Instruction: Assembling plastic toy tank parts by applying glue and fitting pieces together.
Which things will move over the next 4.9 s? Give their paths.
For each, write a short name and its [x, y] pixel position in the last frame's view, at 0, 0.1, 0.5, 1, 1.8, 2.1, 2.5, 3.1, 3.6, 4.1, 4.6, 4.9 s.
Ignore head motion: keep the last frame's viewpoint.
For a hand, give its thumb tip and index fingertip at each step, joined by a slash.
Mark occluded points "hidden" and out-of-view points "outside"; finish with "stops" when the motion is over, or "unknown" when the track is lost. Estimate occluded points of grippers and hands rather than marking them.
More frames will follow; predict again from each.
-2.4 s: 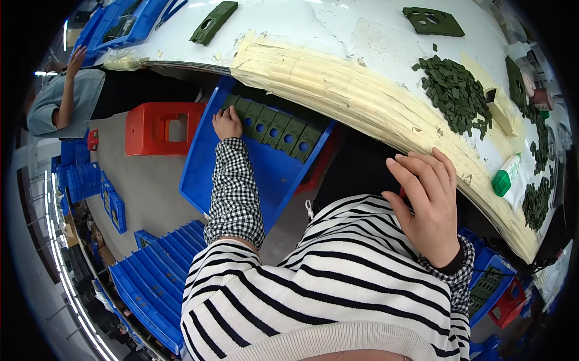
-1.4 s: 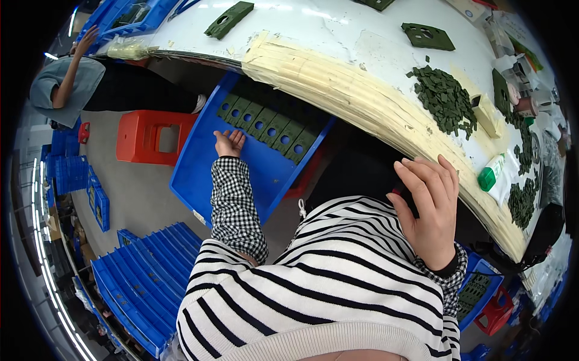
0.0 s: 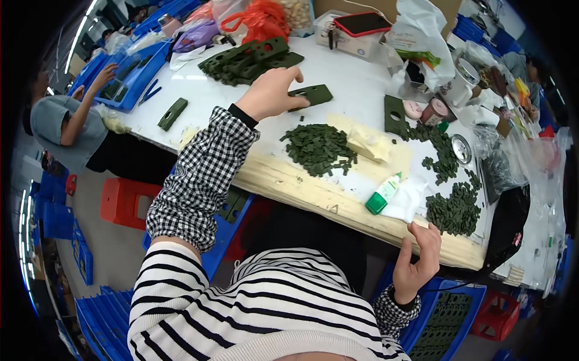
green plastic tank hull: [308, 96] [305, 95] [301, 101] [327, 156] [350, 191] stops
white and green glue bottle: [384, 194] [384, 194] [385, 193] [421, 197] [439, 193] [421, 189] [417, 190] stops
left hand: [300, 97]/[295, 77] [299, 106]/[296, 79] [290, 114]/[293, 87] [316, 165]/[316, 124] [342, 197]/[354, 152] [345, 202]/[358, 157] [345, 207]/[356, 160] [343, 203]/[359, 159] [342, 202]/[358, 158] stops
right hand: [408, 235]/[413, 224] [411, 235]/[417, 224] [398, 206]/[386, 184] [415, 204]/[428, 178] [432, 200]/[434, 179] [413, 191]/[415, 177] [406, 191]/[411, 177] [406, 191]/[410, 177] [406, 189]/[410, 176] [407, 189]/[409, 176] [408, 191]/[407, 178] [407, 190]/[406, 179]

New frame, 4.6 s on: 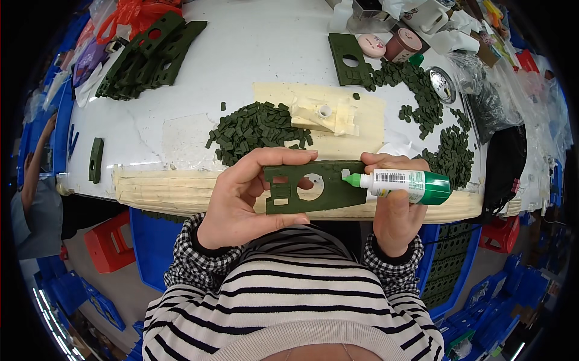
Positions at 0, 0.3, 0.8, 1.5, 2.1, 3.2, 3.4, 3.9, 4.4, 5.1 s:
green plastic tank hull: [316, 186] [315, 186] [314, 187] [309, 196] [305, 209] [320, 222] stops
white and green glue bottle: [402, 185] [401, 185] [400, 186] [421, 180] [409, 172] [379, 183] stops
left hand: [304, 223]/[305, 156] [304, 223]/[305, 156] [308, 228]/[303, 160] [288, 210]/[290, 132] [291, 201]/[305, 144] [308, 209]/[330, 167] [310, 209]/[332, 166] [312, 208]/[334, 166] [312, 208]/[333, 166] [309, 202]/[333, 167]
right hand: [394, 196]/[387, 162] [392, 195]/[386, 164] [392, 196]/[385, 165] [449, 180]/[414, 165] [421, 179]/[409, 141] [386, 194]/[370, 161] [377, 195]/[368, 164] [378, 196]/[371, 163] [377, 194]/[372, 162] [382, 192]/[370, 164]

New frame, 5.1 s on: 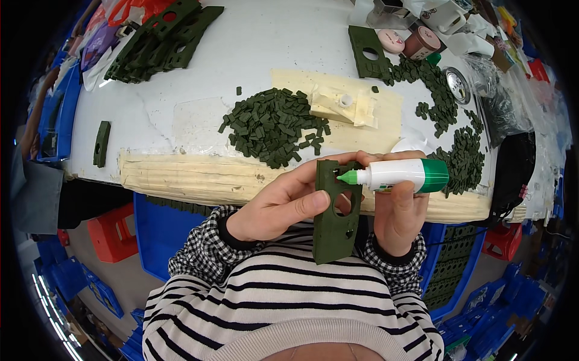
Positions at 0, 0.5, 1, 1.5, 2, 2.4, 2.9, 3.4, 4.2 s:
green plastic tank hull: [337, 211] [337, 211] [337, 211] [322, 207] [322, 208] [322, 208] [322, 206] [321, 206] [319, 203]
white and green glue bottle: [398, 175] [397, 176] [395, 177] [414, 170] [411, 173] [411, 173] [412, 169] [408, 173] [414, 165]

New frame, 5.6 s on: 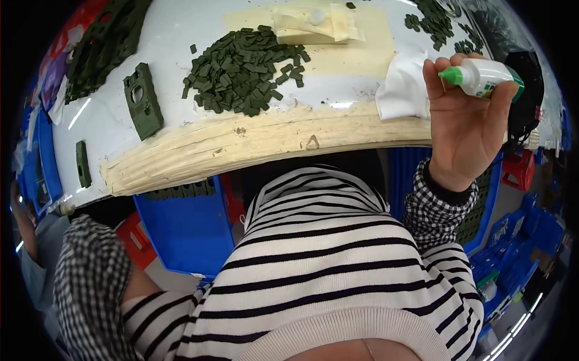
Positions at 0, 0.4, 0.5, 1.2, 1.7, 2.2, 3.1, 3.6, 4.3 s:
white and green glue bottle: [483, 79] [476, 80] [476, 81] [457, 78] [452, 81] [439, 67] [429, 73] [432, 79] [432, 79]
green plastic tank hull: [100, 23] [100, 23] [100, 23] [100, 23] [98, 27] [283, 96] [314, 102] [315, 105] [315, 109]
right hand: [514, 98]/[477, 58] [509, 100]/[468, 58] [507, 99]/[466, 58] [480, 85]/[451, 58] [475, 85]/[441, 64] [475, 87]/[412, 42] [435, 86]/[411, 46] [438, 94]/[413, 51] [442, 95]/[409, 51]

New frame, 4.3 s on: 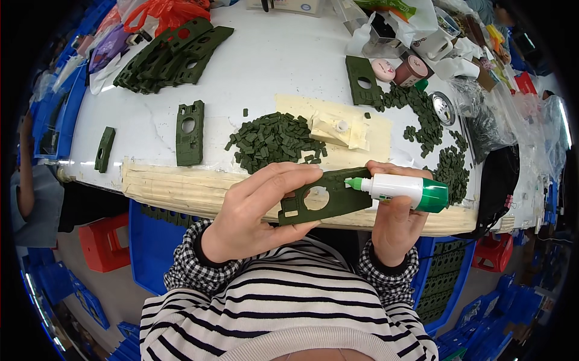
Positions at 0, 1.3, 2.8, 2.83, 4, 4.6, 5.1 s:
white and green glue bottle: [401, 190] [406, 183] [389, 194] [389, 194] hidden [406, 190] [404, 191]
green plastic tank hull: [325, 196] [323, 193] [334, 227] [334, 227] [331, 225] [323, 220] [321, 221]
left hand: [310, 217]/[319, 172] [312, 219]/[306, 156] [322, 207]/[350, 180] [322, 207]/[349, 180] [318, 205]/[345, 176] [311, 189]/[346, 173] [309, 191]/[346, 174]
right hand: [402, 202]/[394, 168] [424, 190]/[397, 167] [395, 207]/[383, 171] [395, 207]/[383, 170] unknown

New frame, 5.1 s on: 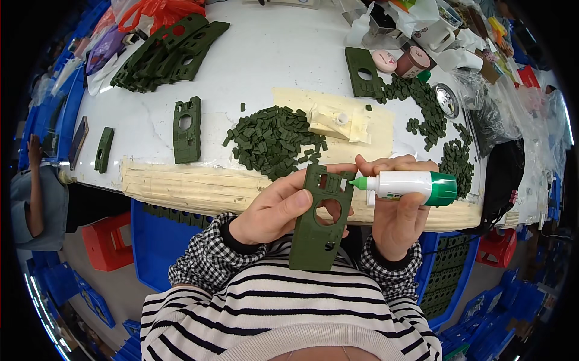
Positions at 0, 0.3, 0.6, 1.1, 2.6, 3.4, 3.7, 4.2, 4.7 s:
white and green glue bottle: [406, 186] [406, 186] [408, 185] [404, 188] [417, 175] [426, 179] [432, 185] [442, 194] [435, 195]
green plastic tank hull: [321, 218] [321, 217] [321, 218] [320, 216] [153, 139] stops
left hand: [307, 187]/[346, 168] [307, 187]/[346, 168] [305, 186]/[346, 168] [305, 185]/[342, 168] [140, 131]/[141, 123] [119, 133]/[123, 139] [145, 67]/[137, 58] [173, 43]/[186, 21] [172, 44]/[179, 20]
right hand: [419, 198]/[395, 165] [419, 198]/[396, 164] [424, 197]/[398, 164] [417, 201]/[397, 167] [429, 181]/[406, 162] [437, 187]/[417, 167] [447, 189]/[425, 172] [453, 200]/[435, 183] [448, 201]/[430, 184]

